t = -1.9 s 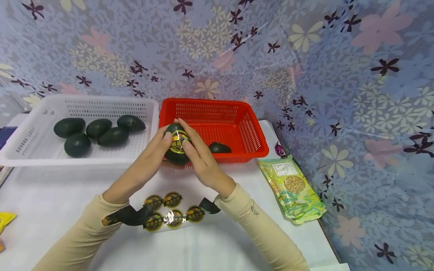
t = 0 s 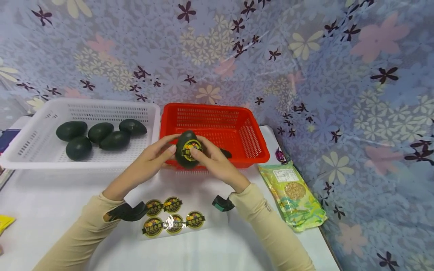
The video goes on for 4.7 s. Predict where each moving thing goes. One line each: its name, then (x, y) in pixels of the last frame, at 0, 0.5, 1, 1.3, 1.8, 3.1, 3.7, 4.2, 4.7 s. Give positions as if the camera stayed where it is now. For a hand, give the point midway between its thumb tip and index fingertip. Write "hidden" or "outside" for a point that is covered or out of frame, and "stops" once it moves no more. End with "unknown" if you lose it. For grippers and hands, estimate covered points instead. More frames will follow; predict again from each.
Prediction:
dark green avocado: (189, 149) (210, 140) (229, 139) (229, 141) (227, 144) stops
dark green avocado: (115, 141) (117, 140) (119, 139) (119, 140) (124, 149) (135, 150) (132, 139) (131, 142) (138, 145)
left hand: (186, 143) (148, 126) (134, 136) (132, 140) (137, 146) (151, 145) (142, 133) (139, 135) (144, 141)
right hand: (195, 144) (213, 138) (231, 136) (232, 139) (231, 143) (230, 140) (213, 151) (198, 213) (196, 223)

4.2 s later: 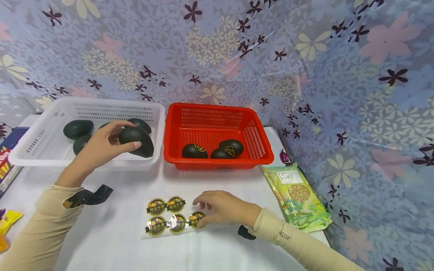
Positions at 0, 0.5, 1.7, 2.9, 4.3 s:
dark green avocado: (136, 142) (144, 145) (152, 146) (178, 154) (175, 154)
round black and gold sticker: (197, 220) (198, 219) (203, 199) (188, 151) (178, 158)
left hand: (144, 135) (149, 140) (159, 143) (188, 153) (186, 142)
right hand: (202, 214) (199, 223) (210, 196) (193, 160) (190, 151)

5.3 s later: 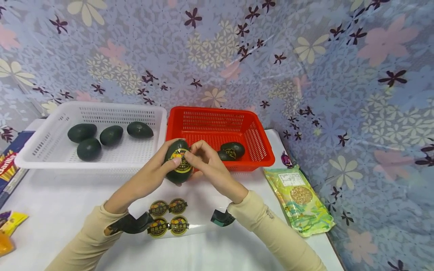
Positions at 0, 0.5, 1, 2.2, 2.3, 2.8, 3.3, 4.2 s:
dark green avocado: (178, 161) (179, 158) (179, 160) (177, 162) (176, 162) (174, 168) (179, 165) (209, 140)
round black and gold sticker: (181, 160) (182, 158) (182, 159) (180, 162) (179, 163) (177, 173) (185, 166) (207, 140)
left hand: (190, 150) (189, 145) (188, 147) (189, 152) (188, 152) (190, 155) (192, 150) (167, 141)
right hand: (194, 155) (194, 159) (193, 158) (197, 158) (196, 159) (193, 167) (196, 159) (213, 141)

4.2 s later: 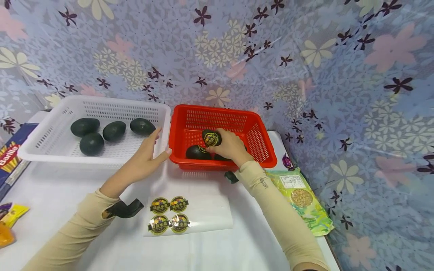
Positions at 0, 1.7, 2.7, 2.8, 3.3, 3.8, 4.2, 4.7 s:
dark green avocado: (212, 139) (210, 143) (218, 131) stops
dark green avocado: (92, 144) (102, 147) (115, 137) (117, 139) (125, 141) stops
left hand: (172, 139) (114, 147) (125, 135) (126, 136) (135, 140) stops
right hand: (216, 140) (207, 145) (185, 204) stops

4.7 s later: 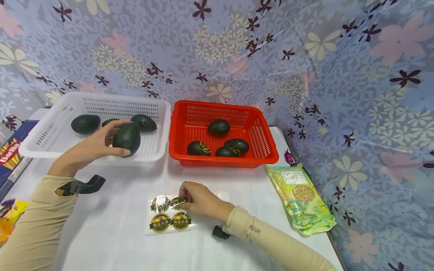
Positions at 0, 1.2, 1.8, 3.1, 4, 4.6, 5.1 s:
dark green avocado: (127, 139) (128, 140) (135, 148) (156, 209) (173, 162) stops
round black and gold sticker: (179, 202) (181, 202) (181, 206) (200, 191) (190, 166) (182, 165) (178, 164)
left hand: (137, 137) (138, 138) (150, 154) (163, 214) (187, 161) (189, 162) (186, 150)
right hand: (187, 201) (187, 205) (189, 207) (208, 190) (202, 161) (194, 160) (196, 152)

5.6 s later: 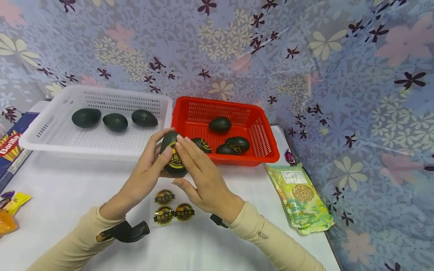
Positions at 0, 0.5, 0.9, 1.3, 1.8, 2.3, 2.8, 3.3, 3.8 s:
dark green avocado: (174, 154) (166, 143) (167, 147) (170, 149) (174, 162) (179, 156) (188, 143) (210, 128) (212, 133)
round black and gold sticker: (176, 156) (169, 145) (171, 150) (175, 153) (176, 164) (180, 157) (191, 142) (206, 130) (209, 135)
left hand: (179, 140) (166, 129) (170, 132) (175, 135) (183, 147) (188, 146) (186, 141) (147, 104) (130, 103)
right hand: (180, 163) (178, 169) (181, 169) (188, 156) (180, 159) (187, 152) (198, 137) (213, 126) (217, 127)

